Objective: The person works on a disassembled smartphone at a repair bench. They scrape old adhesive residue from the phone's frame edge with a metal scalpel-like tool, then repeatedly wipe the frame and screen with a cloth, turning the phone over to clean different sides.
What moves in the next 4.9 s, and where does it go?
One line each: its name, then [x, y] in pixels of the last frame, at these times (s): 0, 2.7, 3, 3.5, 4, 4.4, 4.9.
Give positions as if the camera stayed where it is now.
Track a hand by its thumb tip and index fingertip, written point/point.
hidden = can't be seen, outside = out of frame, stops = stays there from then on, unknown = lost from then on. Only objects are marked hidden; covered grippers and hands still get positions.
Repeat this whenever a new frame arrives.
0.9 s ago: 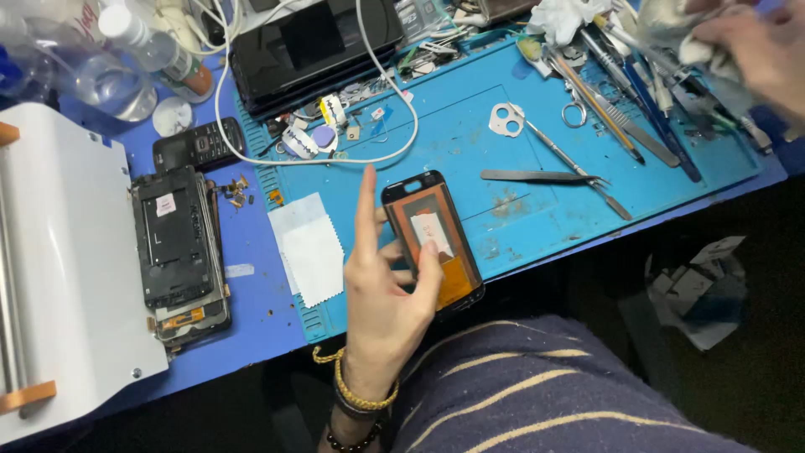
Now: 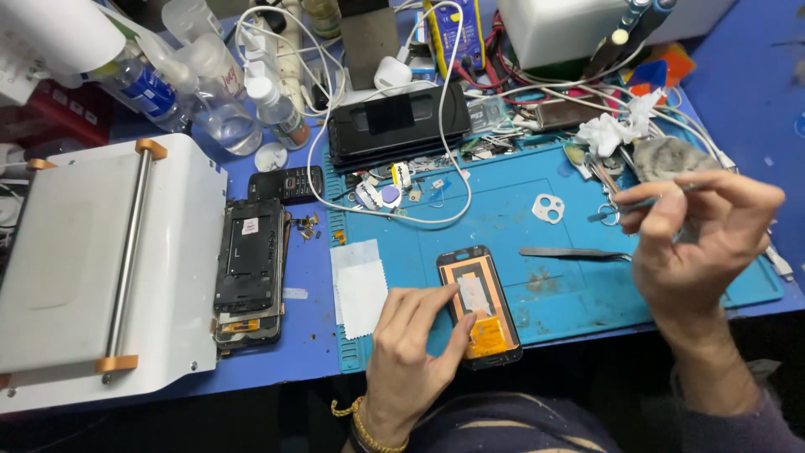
smartphone screen assembly with copper backing: [479, 307] [475, 302] [463, 305] [470, 311] [483, 334] [480, 340] [478, 346]
metal scalpel-like tool: [686, 191] [658, 219] [629, 246] [580, 310] [559, 290] [564, 311] [564, 309]
right hand: [667, 181]/[684, 176] [606, 202]/[644, 191] [578, 233]/[605, 228] [539, 299]/[548, 299] [532, 292]/[544, 286] [534, 306]/[551, 309] [530, 305]/[548, 310]

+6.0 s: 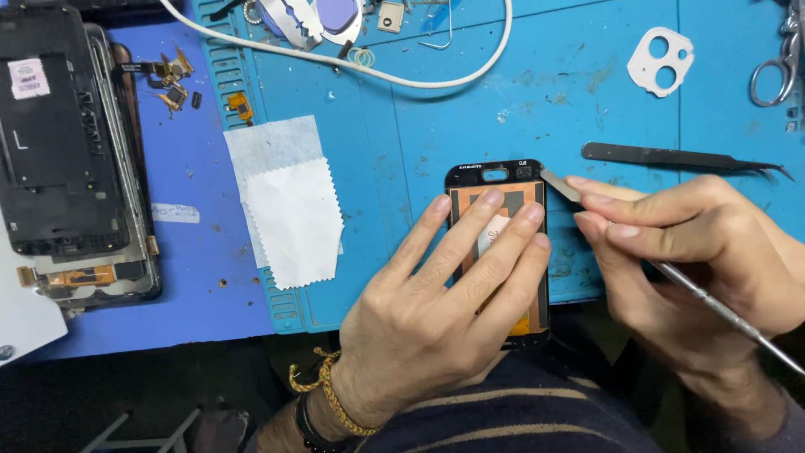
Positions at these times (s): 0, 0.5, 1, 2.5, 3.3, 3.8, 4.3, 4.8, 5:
smartphone screen assembly with copper backing: [498, 253] [497, 251] [499, 249] [499, 249] [492, 251] [490, 248] [488, 244] [487, 238] [487, 237]
metal scalpel-like tool: [679, 276] [687, 264] [689, 264] [716, 221] [710, 262] [705, 260] [703, 270] [721, 293] [711, 322]
left hand: [512, 288]/[535, 239] [512, 286]/[535, 237] [511, 288]/[536, 235] [501, 300]/[535, 244] [506, 313]/[532, 265] [494, 324]/[529, 264] [489, 352]/[531, 265] [486, 338]/[531, 268] [493, 339]/[535, 272]
right hand: [587, 214]/[631, 230] [590, 202]/[640, 219] [590, 202]/[636, 221] [616, 189]/[679, 187] [602, 216]/[657, 235] [599, 214]/[652, 237] [595, 211]/[648, 243] [598, 220]/[651, 248] [582, 229]/[628, 253]

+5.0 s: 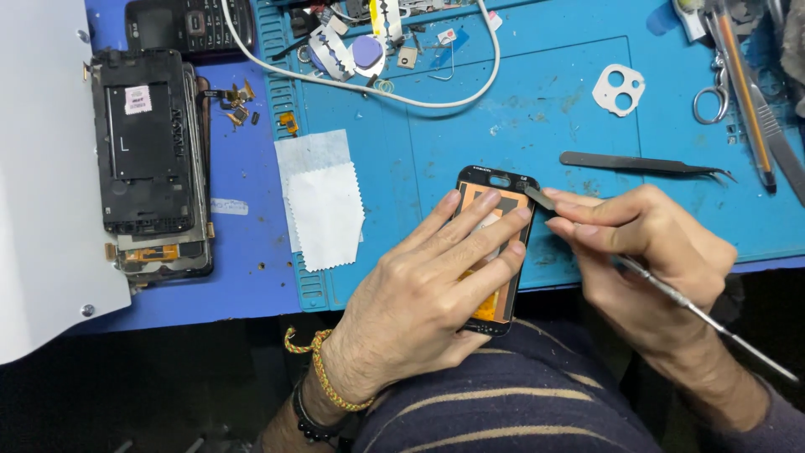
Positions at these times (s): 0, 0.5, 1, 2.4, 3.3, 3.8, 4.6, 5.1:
smartphone screen assembly with copper backing: [485, 250] [488, 251] [488, 250] [484, 249] [492, 252] [488, 255] [489, 262] [514, 279]
metal scalpel-like tool: [659, 283] [661, 283] [672, 274] [671, 264] [697, 259] [655, 281] [764, 253] [554, 233]
left hand: [490, 328]/[518, 254] [489, 332]/[522, 254] [488, 332]/[524, 255] [492, 323]/[517, 250] [520, 347]/[526, 244] [503, 275]/[499, 249] [479, 261]/[476, 238] [474, 259]/[500, 242]
right hand: [553, 220]/[587, 232] [556, 219]/[584, 226] [561, 216]/[596, 229] [561, 206]/[598, 221] [604, 197]/[653, 199] [558, 275]/[591, 261] [703, 247]/[646, 233] [507, 262]/[507, 243]

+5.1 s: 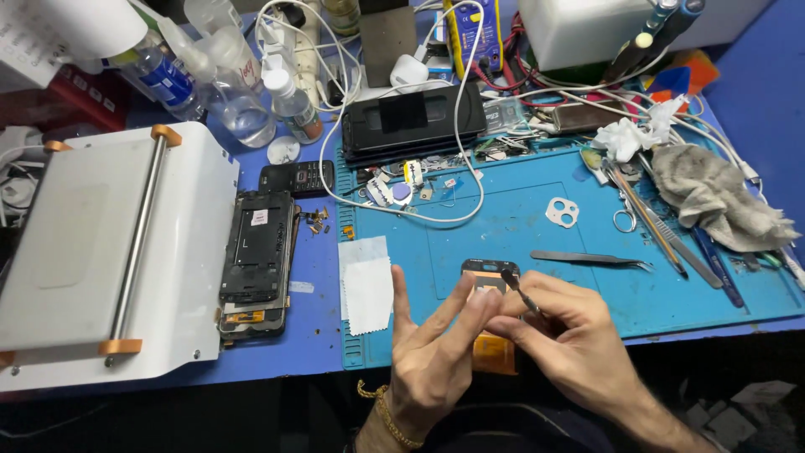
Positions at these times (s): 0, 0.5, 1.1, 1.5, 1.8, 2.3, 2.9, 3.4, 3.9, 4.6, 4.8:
smartphone screen assembly with copper backing: [491, 315] [485, 330] [496, 344] [496, 344] [496, 344] [496, 344] [493, 352] [449, 313] [479, 306] [501, 273] [502, 274]
metal scalpel-like tool: [528, 302] [624, 261] [769, 407] outside [710, 295] [704, 294] [691, 292] [598, 244] [585, 257] stops
left hand: [470, 320]/[483, 297] [484, 318]/[490, 290] [472, 322]/[475, 297] [433, 328]/[427, 306] [358, 361]/[344, 342] [526, 428]/[508, 354] [479, 396]/[502, 361] [421, 319]/[427, 285] [435, 303]/[443, 255] [441, 302]/[460, 273] [438, 305]/[445, 264]
right hand: [497, 327]/[495, 311] [606, 301]/[606, 301] [764, 400]/[776, 419] outside [689, 303]/[707, 312] unknown

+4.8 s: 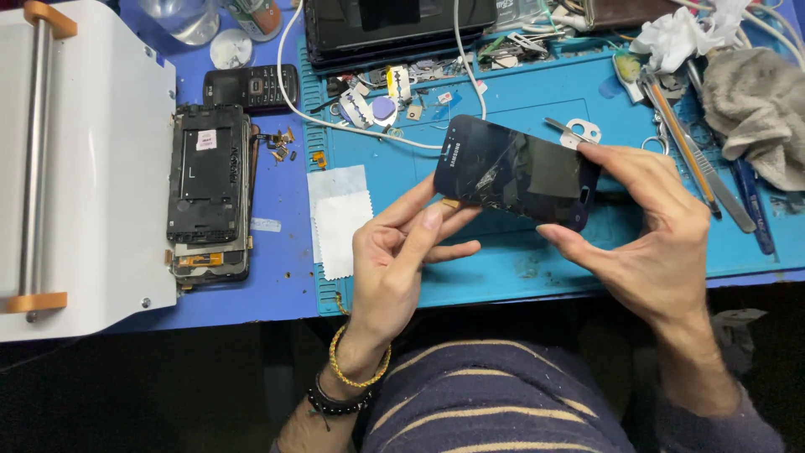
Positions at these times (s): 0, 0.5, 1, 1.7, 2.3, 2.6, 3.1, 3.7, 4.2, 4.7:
smartphone screen assembly with copper backing: [517, 174] [510, 174] [484, 209] [469, 224] [473, 217] [481, 209] stops
dirty grey cloth: [758, 111] [758, 111] [758, 111] [758, 111] [758, 111] [758, 111] [758, 111] outside [548, 263] [506, 286]
curved black tweezers: [614, 198] [614, 198] [614, 198] [614, 198] [643, 188] [643, 187] [630, 178] stops
left hand: [434, 213]/[445, 169] [418, 214]/[379, 147] [416, 256]/[353, 209] [397, 256]/[345, 226] [452, 261]/[432, 201] [453, 257]/[432, 170] [481, 248]/[452, 165] [475, 259]/[450, 182] [546, 346]/[528, 216] [512, 269]/[501, 270]
right hand: [544, 226]/[585, 146] [539, 229]/[580, 150] [526, 250]/[552, 172] [522, 256]/[533, 186] [646, 203]/[638, 183] [645, 205]/[642, 187] [737, 145]/[758, 119] [759, 209]/[792, 193] [575, 241]/[596, 232] [547, 288]/[549, 256]

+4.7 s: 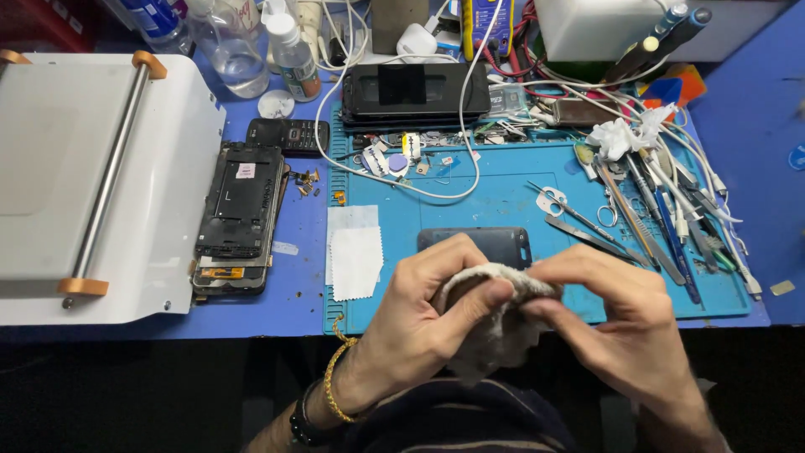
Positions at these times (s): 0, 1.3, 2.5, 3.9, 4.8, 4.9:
dirty grey cloth: [497, 315] [458, 308] [594, 311] [536, 287] [555, 290] [548, 258]
left hand: [505, 292]/[495, 295] [449, 228]/[492, 252] [563, 360]/[549, 343] [475, 284]/[464, 228] stops
right hand: [531, 315]/[532, 289] [505, 292]/[515, 253] [586, 340]/[562, 283] [560, 295]/[523, 274] [578, 304]/[539, 279] [575, 299]/[535, 275]

